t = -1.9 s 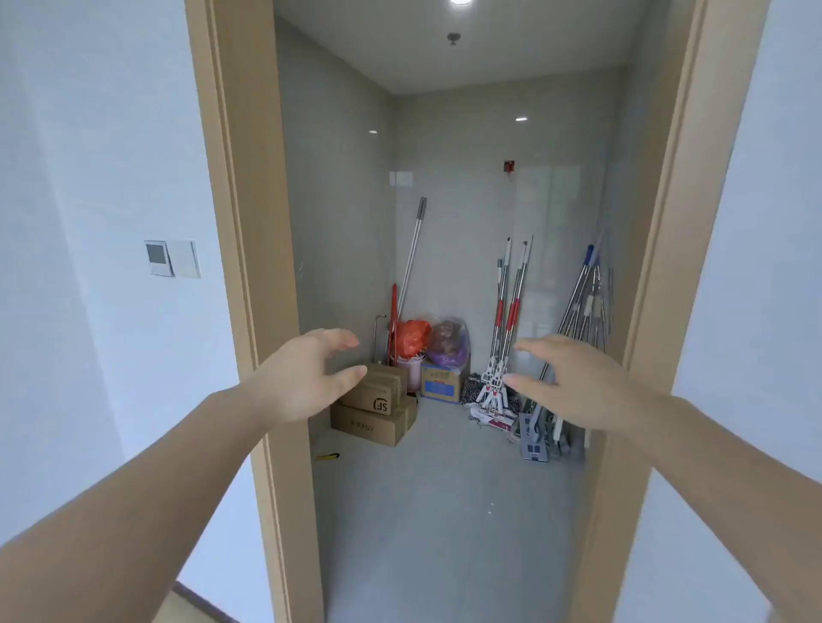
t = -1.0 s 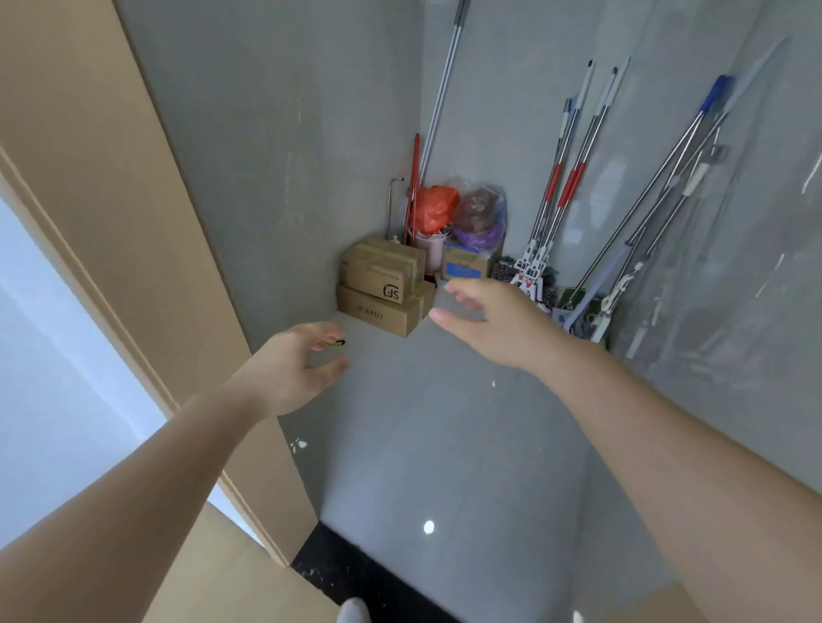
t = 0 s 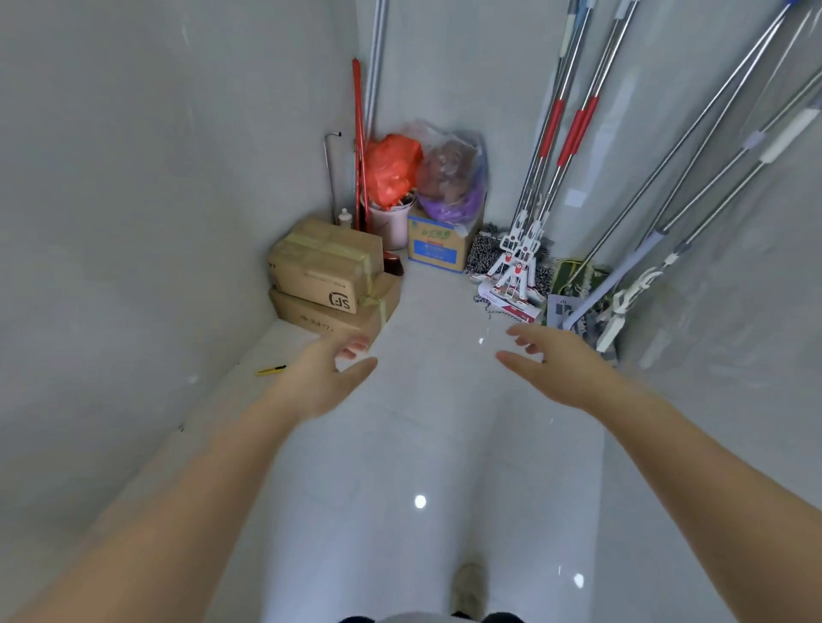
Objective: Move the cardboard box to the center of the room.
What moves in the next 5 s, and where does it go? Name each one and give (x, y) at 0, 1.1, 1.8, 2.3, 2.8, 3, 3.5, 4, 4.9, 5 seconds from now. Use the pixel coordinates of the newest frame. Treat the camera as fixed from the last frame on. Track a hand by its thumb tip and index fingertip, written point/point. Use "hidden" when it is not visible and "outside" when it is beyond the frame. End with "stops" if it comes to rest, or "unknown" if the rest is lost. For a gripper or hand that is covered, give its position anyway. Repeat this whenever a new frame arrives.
taped brown cardboard box: (326, 262) (326, 262) (326, 262) (326, 262) (323, 268) (326, 271) (328, 280) (335, 283) (337, 315) (342, 329)
left hand: (371, 360)/(370, 342) (402, 161)/(395, 163) (370, 183)/(365, 187) (335, 227)/(332, 232) (333, 262)/(317, 274) (333, 261)/(315, 278) (336, 263)/(319, 281) (352, 273)/(360, 296) (371, 306)/(375, 320) (379, 318)/(384, 331)
right hand: (497, 351)/(504, 328) (481, 169)/(480, 169) (384, 143)/(373, 145) (360, 217)/(349, 216) (357, 251)/(349, 238) (344, 246)/(333, 236) (303, 250)/(292, 237) (307, 257)/(296, 244) (312, 284)/(293, 273) (316, 296)/(294, 285)

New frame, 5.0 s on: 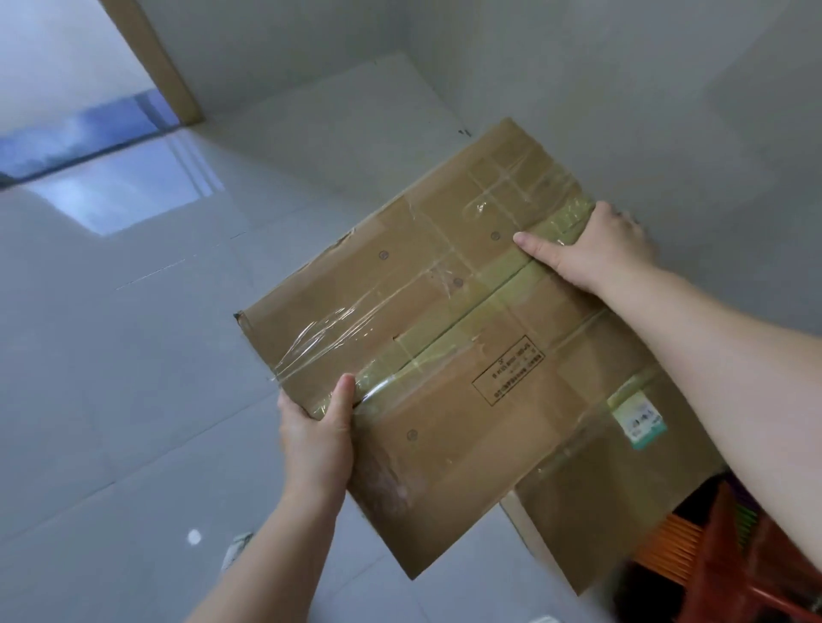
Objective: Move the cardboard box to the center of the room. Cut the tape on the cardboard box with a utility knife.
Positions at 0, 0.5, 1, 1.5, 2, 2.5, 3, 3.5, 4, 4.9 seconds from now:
taped brown cardboard box: (452, 328) (158, 300) (125, 363) (143, 385) (164, 367) stops
yellow utility knife: (491, 247) (491, 247) (491, 247) (491, 247) (491, 247) (491, 247) (492, 244) (441, 203) (310, 164) (315, 270)
left hand: (348, 374)/(318, 375) (29, 351)/(19, 373) (20, 406)/outside (44, 409)/outside (212, 280)/(208, 270) (334, 225)/(331, 215) (395, 232)/(392, 225) (361, 215)/(365, 220) (300, 147)/(323, 162) (189, 256)/(184, 246)
right hand: (515, 234)/(598, 218) (203, 209)/(306, 183) (167, 304)/(241, 273) (195, 339)/(252, 289) (242, 259)/(273, 222) (427, 223)/(451, 212) (478, 252)/(494, 253) (435, 224)/(432, 223) (311, 173)/(304, 195) (298, 256)/(296, 262)

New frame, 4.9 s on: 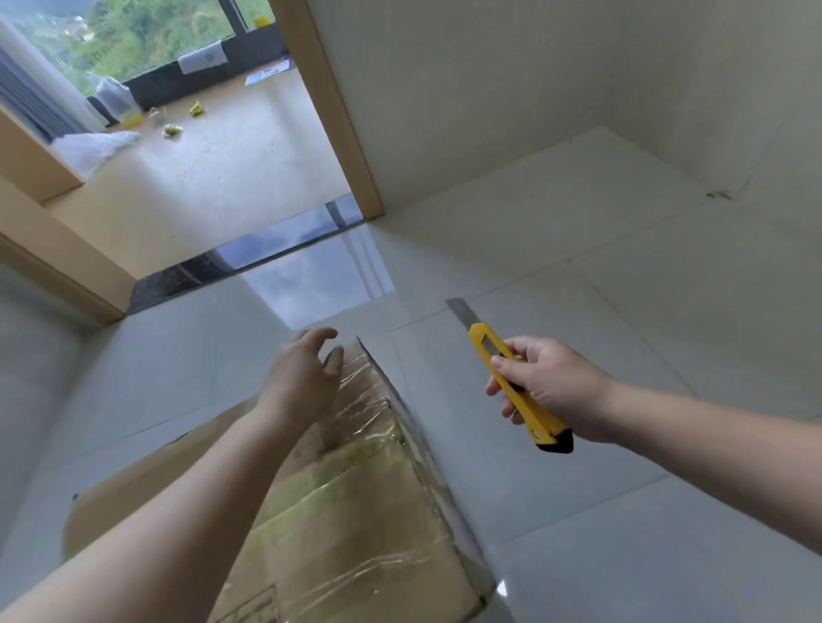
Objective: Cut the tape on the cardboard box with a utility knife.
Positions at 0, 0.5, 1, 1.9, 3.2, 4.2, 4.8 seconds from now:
yellow utility knife: (514, 383) (475, 434) (480, 465) (492, 477) (514, 506) (552, 508) (521, 516)
left hand: (337, 347)/(335, 333) (324, 376)/(313, 367) (362, 373)/(365, 345) (380, 380)/(383, 385) (385, 373)/(385, 379) (375, 434)/(408, 433) (379, 430)/(398, 432)
right hand: (492, 357)/(487, 367) (453, 408)/(434, 403) (451, 441)/(427, 420) (460, 450)/(436, 433) (474, 481)/(445, 464) (519, 481)/(496, 477) (481, 497)/(460, 489)

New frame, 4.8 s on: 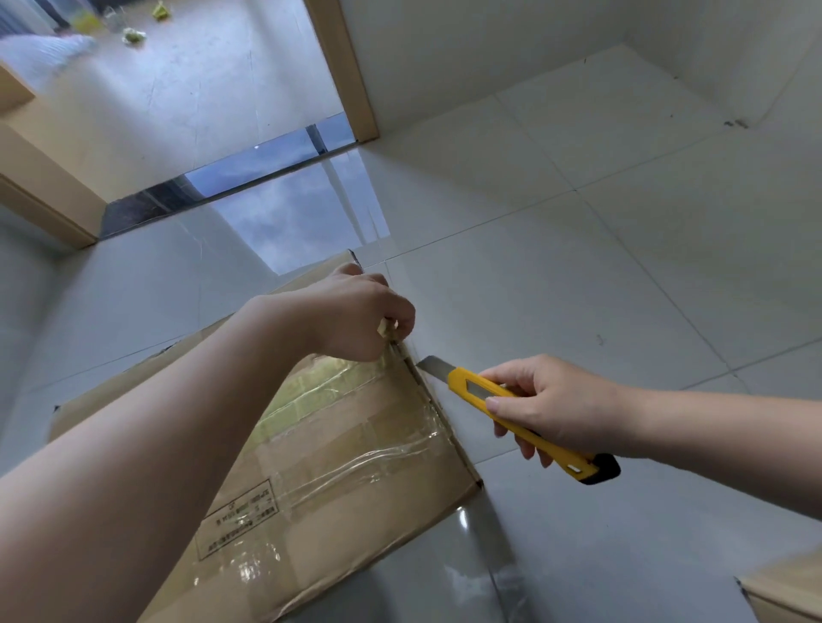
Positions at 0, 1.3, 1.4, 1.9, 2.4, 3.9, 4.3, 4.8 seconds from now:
taped brown cardboard box: (267, 430) (293, 358) (290, 362) (285, 342) (374, 273) (407, 246) stops
yellow utility knife: (523, 420) (399, 362) (389, 328) (374, 351) (513, 208) (508, 398) (501, 396) (490, 404)
left hand: (380, 338)/(399, 342) (235, 276)/(204, 293) (224, 283)/(183, 297) (205, 298)/(157, 305) (328, 297)/(288, 268) (407, 353)/(387, 364) (420, 346)/(402, 358) (426, 345)/(407, 358)
right hand: (485, 401)/(462, 395) (379, 346)/(396, 366) (368, 305)/(380, 321) (349, 329)/(367, 346) (503, 177)/(504, 197) (498, 376)/(489, 378) (491, 373)/(484, 376) (484, 377)/(475, 384)

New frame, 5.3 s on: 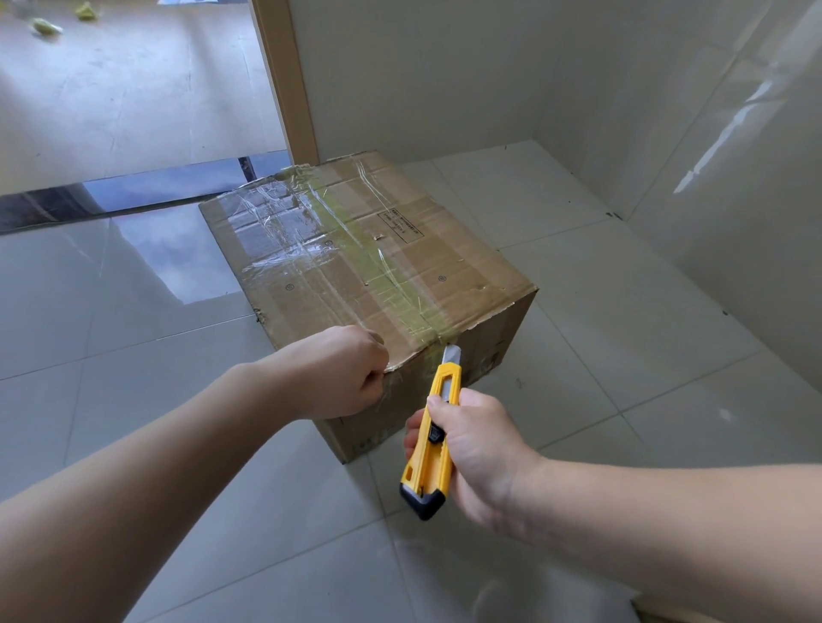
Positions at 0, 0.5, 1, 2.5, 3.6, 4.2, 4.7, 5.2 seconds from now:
yellow utility knife: (434, 434) (445, 449) (474, 377) (406, 256) (301, 197) (292, 201) (279, 193) (304, 215)
left hand: (376, 373)/(355, 385) (373, 373)/(350, 382) (370, 370)/(349, 378) (387, 364)/(362, 375) (259, 190)/(269, 204) stops
right hand: (429, 396)/(416, 411) (431, 411)/(421, 431) (499, 404)/(483, 371) (410, 270)/(418, 283) (307, 206)/(311, 207) (309, 215)/(304, 213) (293, 207)/(292, 205) (316, 227)/(317, 228)

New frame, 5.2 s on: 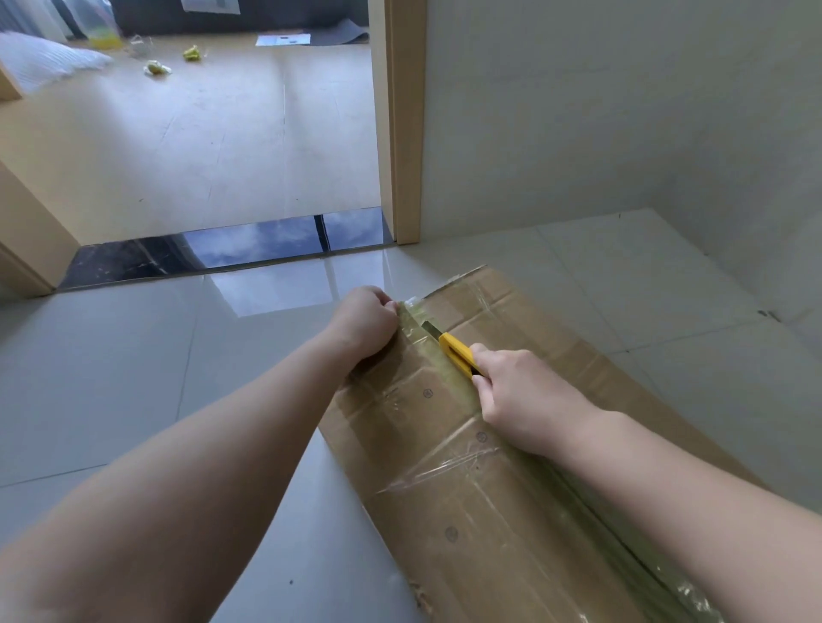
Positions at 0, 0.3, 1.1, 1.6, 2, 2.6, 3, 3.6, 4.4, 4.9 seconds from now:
yellow utility knife: (459, 353) (449, 344) (453, 357) (472, 378) (482, 394) (516, 429) (535, 447) (565, 478) (610, 526) (655, 576)
left hand: (392, 298)/(394, 307) (406, 299)/(405, 310) (405, 298)/(411, 305) (413, 337)/(430, 345) (412, 347)/(431, 359) (418, 369)/(445, 377) (455, 396)/(473, 406) (462, 415)/(487, 422) (499, 447)/(522, 452) (539, 484)/(552, 496)
right hand: (473, 371)/(474, 373) (462, 360)/(460, 357) (479, 380)/(475, 377) (496, 400)/(492, 399) (508, 415)/(504, 415) (548, 460)/(542, 457) (564, 476)/(539, 411) (595, 508)/(587, 499) (643, 563)/(634, 552) (702, 619)/(669, 582)

